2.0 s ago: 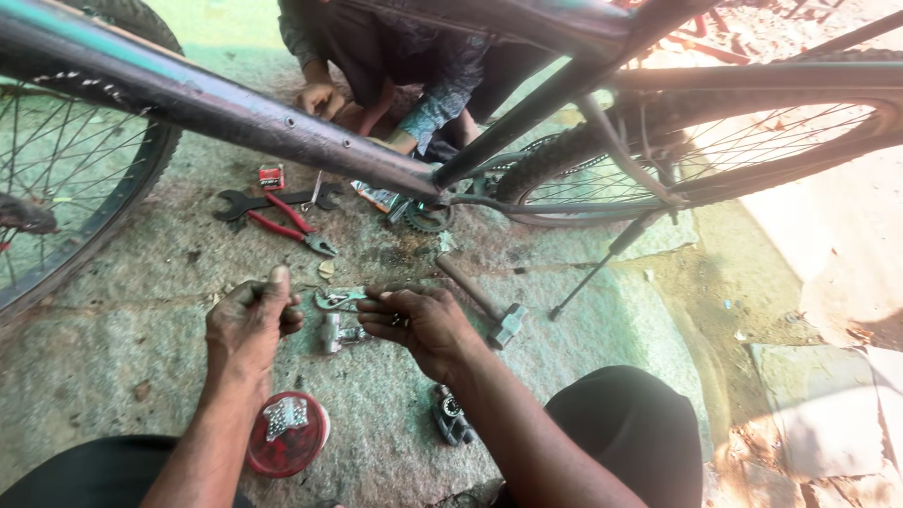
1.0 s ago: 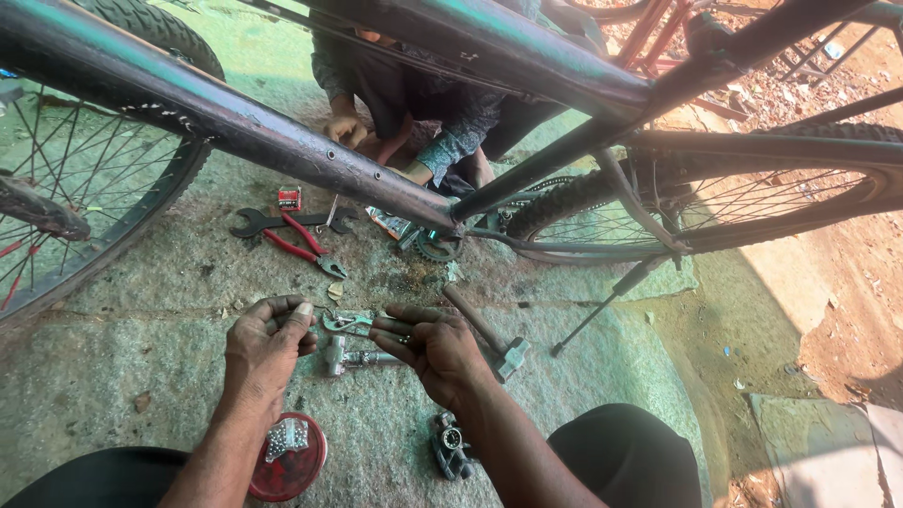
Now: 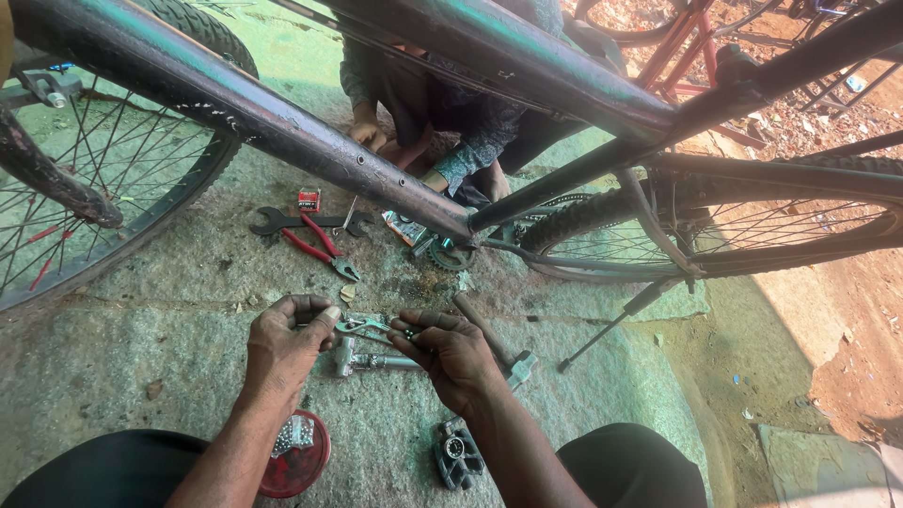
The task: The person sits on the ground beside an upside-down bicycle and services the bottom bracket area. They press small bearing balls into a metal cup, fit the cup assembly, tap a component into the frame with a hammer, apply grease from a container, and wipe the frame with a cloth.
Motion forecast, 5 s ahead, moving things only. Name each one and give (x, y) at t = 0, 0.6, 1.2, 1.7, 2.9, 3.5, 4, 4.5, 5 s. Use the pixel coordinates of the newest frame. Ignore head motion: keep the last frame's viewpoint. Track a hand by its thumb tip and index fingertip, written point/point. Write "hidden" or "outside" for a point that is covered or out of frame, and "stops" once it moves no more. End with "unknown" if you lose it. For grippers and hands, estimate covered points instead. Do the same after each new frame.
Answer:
few steel bearing balls: (409, 333) (408, 343) (412, 344) (410, 343) (409, 342) (406, 347) (404, 346) (402, 343) (385, 374)
left hand: (336, 314)/(329, 308) (318, 301)/(327, 322) (329, 320)/(333, 313) stops
right hand: (421, 334)/(406, 318) (416, 345)/(420, 320) (423, 348)/(459, 316) (422, 347)/(456, 318) (419, 346)/(424, 322) (417, 348)/(407, 331) (416, 345)/(405, 329) (414, 346)/(420, 319) (399, 368)/(381, 356)

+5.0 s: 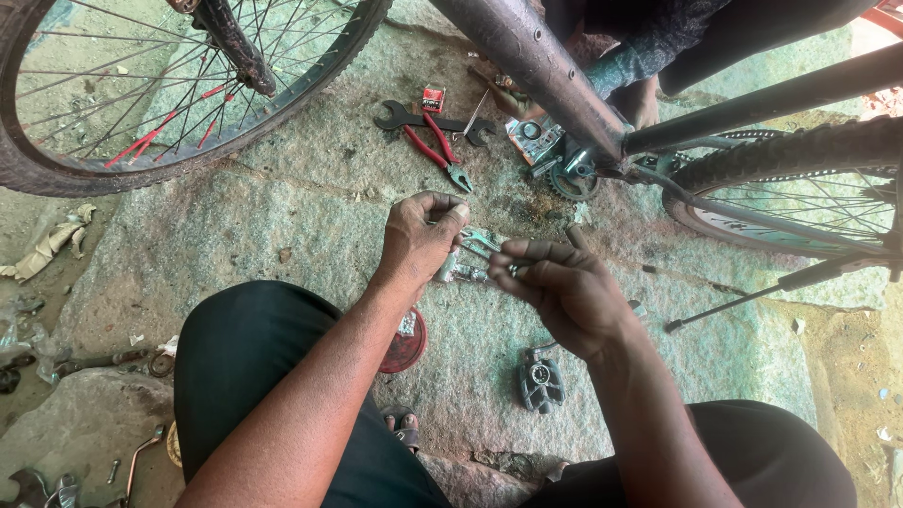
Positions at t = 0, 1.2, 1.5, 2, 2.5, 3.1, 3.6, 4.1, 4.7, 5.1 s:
shiny metal bearing cup: hidden (507, 119) (507, 119) (507, 119) (507, 119) (500, 203) (507, 219) (481, 293) (489, 282) (491, 284)
few steel bearing balls: (512, 268) (503, 314) (509, 314) (512, 313) (508, 325) (515, 312) (534, 284) (518, 286) (504, 282) (499, 278)
left hand: (465, 211)/(466, 210) (478, 218)/(479, 219) (478, 218)/(479, 220) (481, 223)/(482, 225) (478, 232)/(479, 232) (506, 227)/(477, 172) (495, 234)/(482, 202) (477, 304)/(488, 252) (488, 300)/(492, 257) (492, 299)/(493, 257)
right hand: (528, 265)/(511, 250) (522, 306)/(504, 297) (525, 306)/(503, 297) (528, 308)/(506, 297) (526, 318)/(509, 308) (530, 310)/(513, 298) (547, 279)/(535, 268) (530, 287)/(520, 274) (520, 282)/(514, 270) (514, 281)/(514, 275)

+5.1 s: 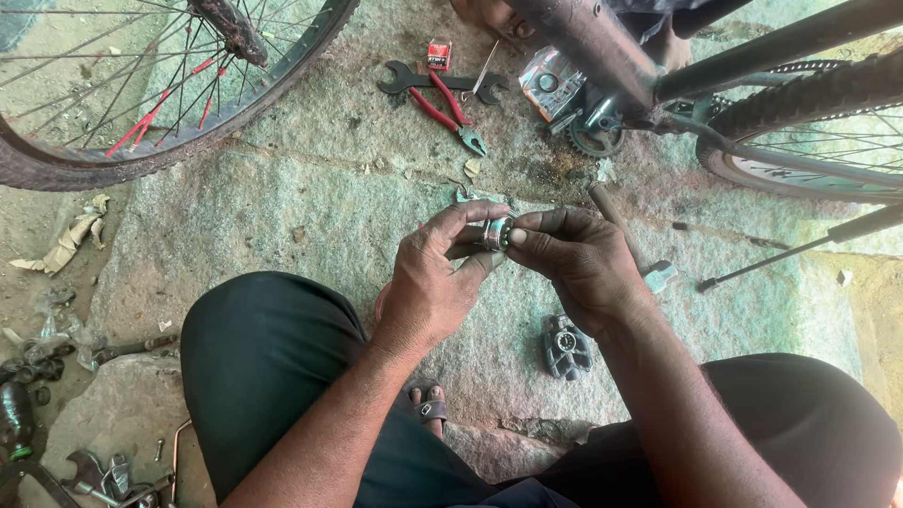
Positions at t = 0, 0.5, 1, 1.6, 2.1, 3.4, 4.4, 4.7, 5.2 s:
shiny metal bearing cup: (497, 234) (492, 232) (488, 215) (520, 223) (510, 218) (438, 231) (430, 197) (443, 239) (419, 216)
few steel bearing balls: (508, 234) (506, 229) (503, 222) (502, 226) (502, 229) hidden (459, 193) hidden hidden
left hand: (501, 256)/(501, 211) (503, 260)/(505, 213) (497, 252)/(505, 192) (494, 232)/(519, 222) (478, 216)/(504, 223) (458, 215)/(482, 220) (448, 209)/(453, 171) (464, 225)/(488, 221) (426, 201)/(460, 190)
right hand: (524, 236)/(524, 230) (517, 237)/(522, 217) (527, 230)/(521, 220) (516, 234)/(531, 222) (523, 227)/(529, 205) (523, 263)/(488, 235) (503, 264)/(488, 218) (513, 269)/(484, 238) (508, 273)/(482, 224)

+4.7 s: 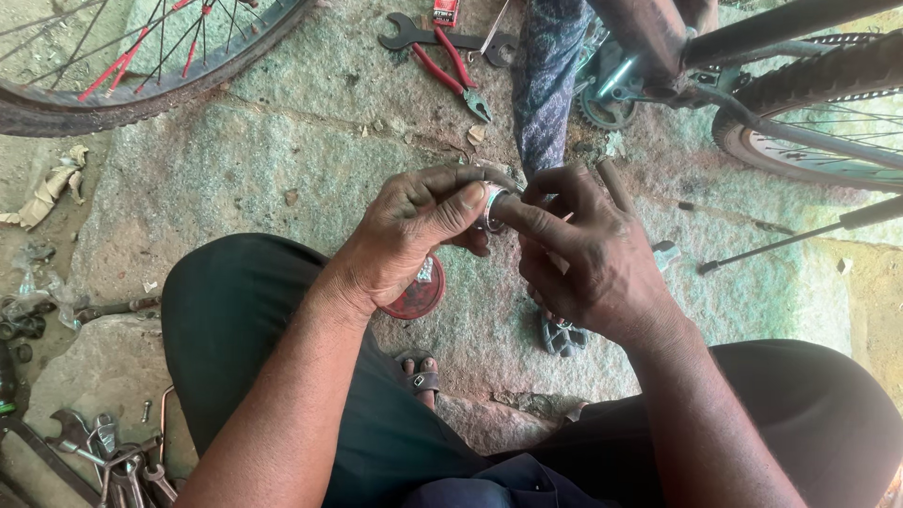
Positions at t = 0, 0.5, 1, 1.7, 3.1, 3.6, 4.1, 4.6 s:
shiny metal bearing cup: (495, 207) (470, 173) (471, 163) (475, 192) (333, 110) (309, 169) hidden hidden
left hand: (480, 193)/(503, 190) (442, 165)/(476, 155) (469, 194)/(467, 142) (464, 197)/(486, 173) (312, 133)/(319, 91) (261, 110)/(324, 131) (243, 94)/(319, 126) (285, 97)/(333, 130)
right hand: (526, 243)/(498, 208) (522, 246)/(499, 193) (521, 258)/(499, 189) (494, 248)/(483, 203) (457, 274)/(461, 242) (388, 255)/(391, 233) (371, 274)/(379, 256) (377, 273)/(388, 259)

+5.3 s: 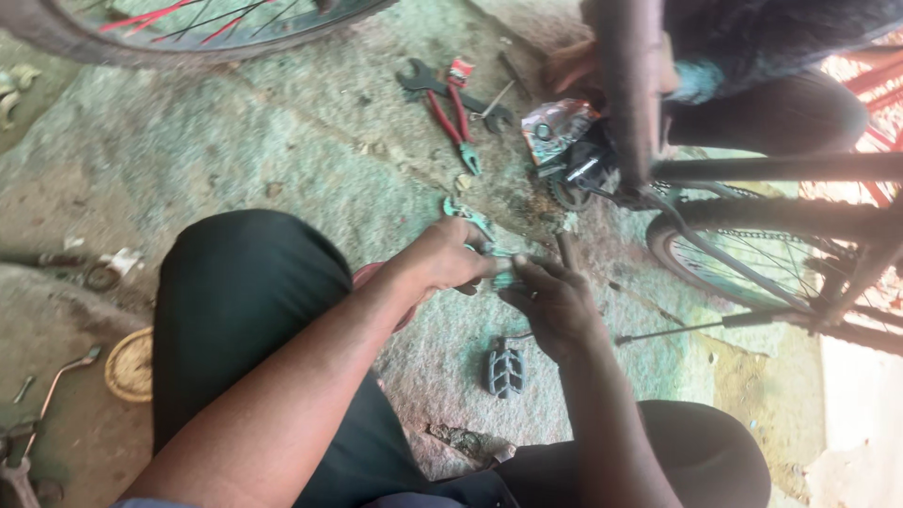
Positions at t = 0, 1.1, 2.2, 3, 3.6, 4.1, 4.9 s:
shiny metal bearing cup: hidden (493, 255) (451, 210) (444, 194) (474, 192) (502, 206) (519, 241)
small plastic bag of bearing balls: (504, 268) (537, 247) hidden hidden hidden (397, 300) (397, 300)
few steel bearing balls: hidden (493, 256) hidden hidden (476, 193) (504, 208) (519, 244)
left hand: (508, 264)/(494, 258) (513, 203)/(513, 248) (447, 189)/(464, 188) (438, 173)/(456, 171) (473, 215)/(480, 171) (490, 224)/(508, 182) (514, 262)/(536, 215)
right hand: (525, 262)/(514, 257) (567, 261)/(565, 260) (437, 294)/(435, 292) (401, 306)/(401, 306) (422, 296)/(419, 298) (547, 262)/(531, 238) (545, 256)/(537, 245)

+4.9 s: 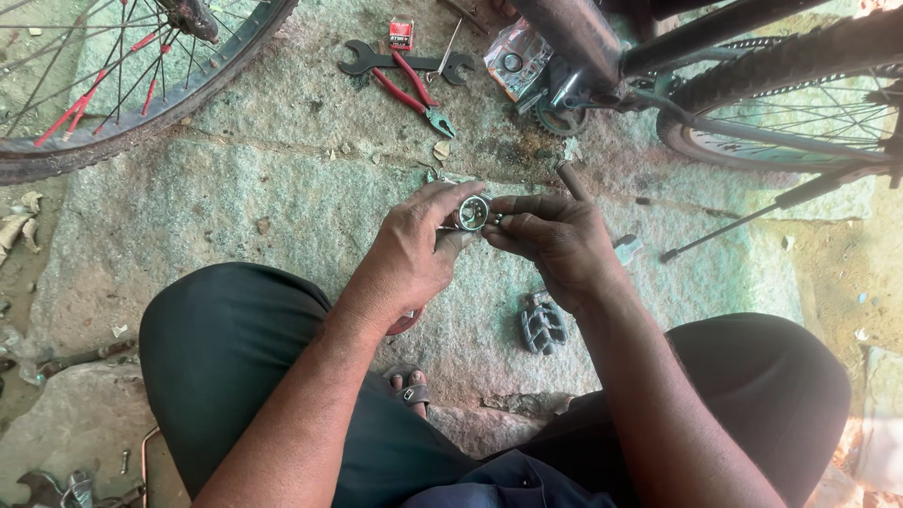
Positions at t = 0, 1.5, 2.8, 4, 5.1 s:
shiny metal bearing cup: (471, 213) (451, 182) (437, 177) stops
left hand: (474, 237)/(480, 179) (451, 208)/(459, 154) (436, 201)/(441, 159) (442, 214)/(438, 172) (434, 212)/(435, 156)
right hand: (510, 217)/(501, 207) (493, 223)/(466, 178) (487, 241)/(453, 188) (474, 250)/(459, 188) (474, 240)/(455, 184)

